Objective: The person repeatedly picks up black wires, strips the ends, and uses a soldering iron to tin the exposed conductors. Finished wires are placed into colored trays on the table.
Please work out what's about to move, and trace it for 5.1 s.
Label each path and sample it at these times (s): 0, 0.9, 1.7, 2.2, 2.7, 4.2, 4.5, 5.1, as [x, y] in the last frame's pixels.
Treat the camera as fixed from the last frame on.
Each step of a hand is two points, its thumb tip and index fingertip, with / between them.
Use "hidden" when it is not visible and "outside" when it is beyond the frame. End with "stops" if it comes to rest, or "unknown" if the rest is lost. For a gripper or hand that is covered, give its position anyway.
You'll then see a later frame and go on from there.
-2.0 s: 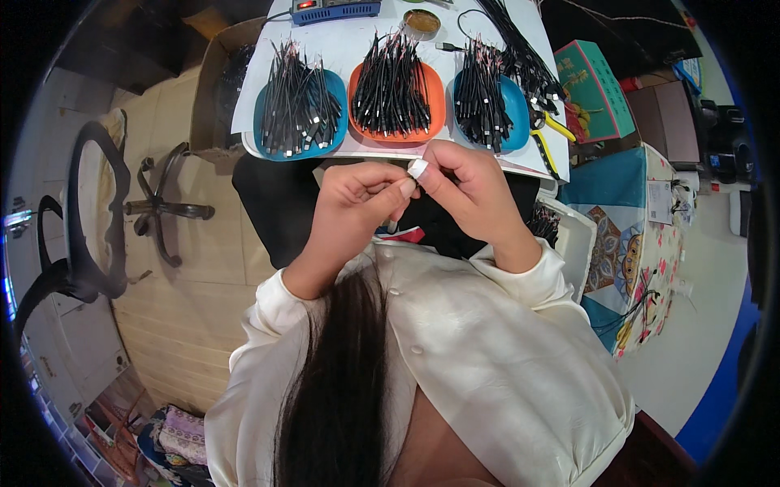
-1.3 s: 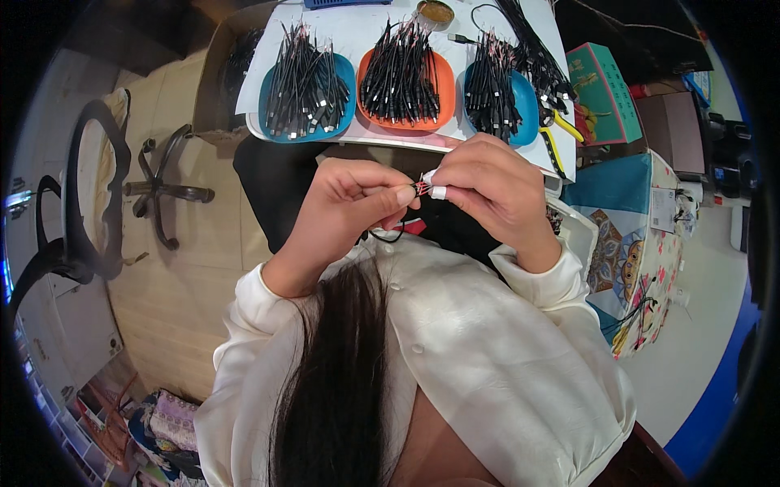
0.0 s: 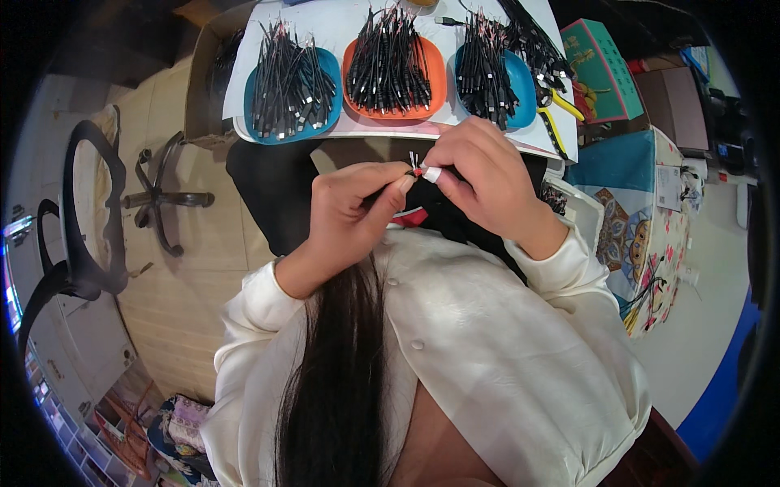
black multi-lead USB cable bundle: [409, 178] [399, 206] [392, 206] [403, 209] [394, 197] [425, 200] [424, 204] outside
left hand: [402, 186]/[406, 171] [390, 203]/[402, 205] [374, 202]/[395, 202] [402, 207]/[413, 202] [389, 192]/[401, 187] [416, 204]/[432, 197] [416, 206]/[430, 200] outside
right hand: [436, 177]/[437, 159] [425, 198]/[415, 183] [429, 188]/[422, 164] [422, 200]/[422, 190] [434, 191]/[427, 172] [444, 203]/[440, 180] [436, 207]/[437, 192] [441, 190]/[434, 181]

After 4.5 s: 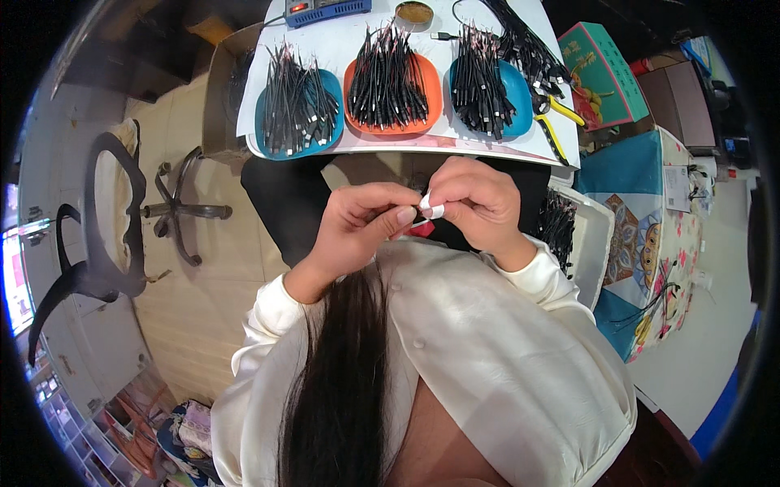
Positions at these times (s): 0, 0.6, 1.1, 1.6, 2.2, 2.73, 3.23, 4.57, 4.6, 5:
black multi-lead USB cable bundle: [417, 212] [386, 19] [379, 28] [377, 29] [299, 33] [302, 24] [302, 17] [610, 302] [609, 290] hidden
left hand: [409, 214]/[423, 208] [401, 5]/[396, 7] [387, 20]/[385, 17] [385, 23]/[383, 20] outside outside outside [455, 190]/[462, 176] [442, 191]/[448, 180] [368, 171]/[369, 166]
right hand: [429, 215]/[429, 200] [438, 200]/[431, 191] [440, 187]/[432, 181] [437, 184]/[429, 178] [432, 182]/[427, 176] [433, 182]/[428, 178] [433, 182]/[429, 178] [616, 310]/[606, 302] [605, 296]/[595, 291] [554, 237]/[557, 247]

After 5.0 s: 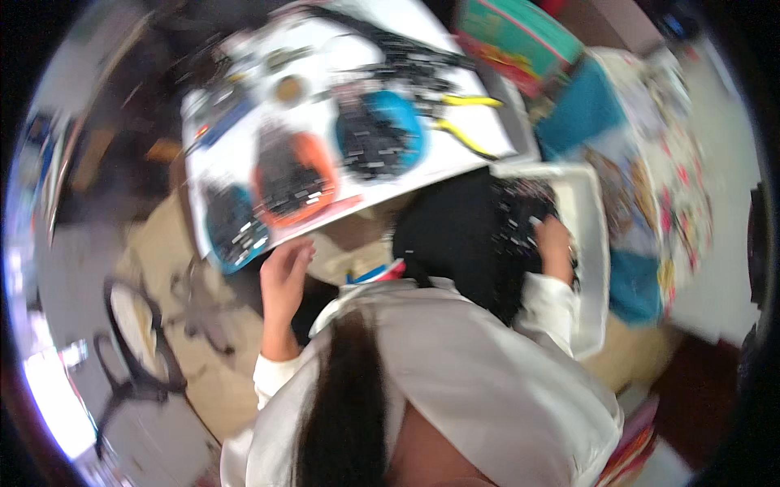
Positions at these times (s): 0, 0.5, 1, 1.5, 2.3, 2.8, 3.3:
short black wire with connector: hidden hidden [213, 203] [256, 257] [287, 265] [284, 242] [283, 251]
short black wire with connector: hidden hidden hidden [284, 137] [288, 261] [287, 234] [284, 244]
left hand: [307, 251]/[308, 245] [247, 186]/[238, 194] [215, 194]/[214, 195] [231, 227]/[243, 218] [259, 234]/[268, 221] [292, 242]/[284, 227] [283, 254]/[280, 241]
right hand: [535, 222]/[543, 229] [351, 191]/[363, 187] [298, 158]/[313, 153] [274, 128]/[281, 122] [332, 294]/[313, 291] [298, 225]/[292, 212] [293, 231]/[290, 222]

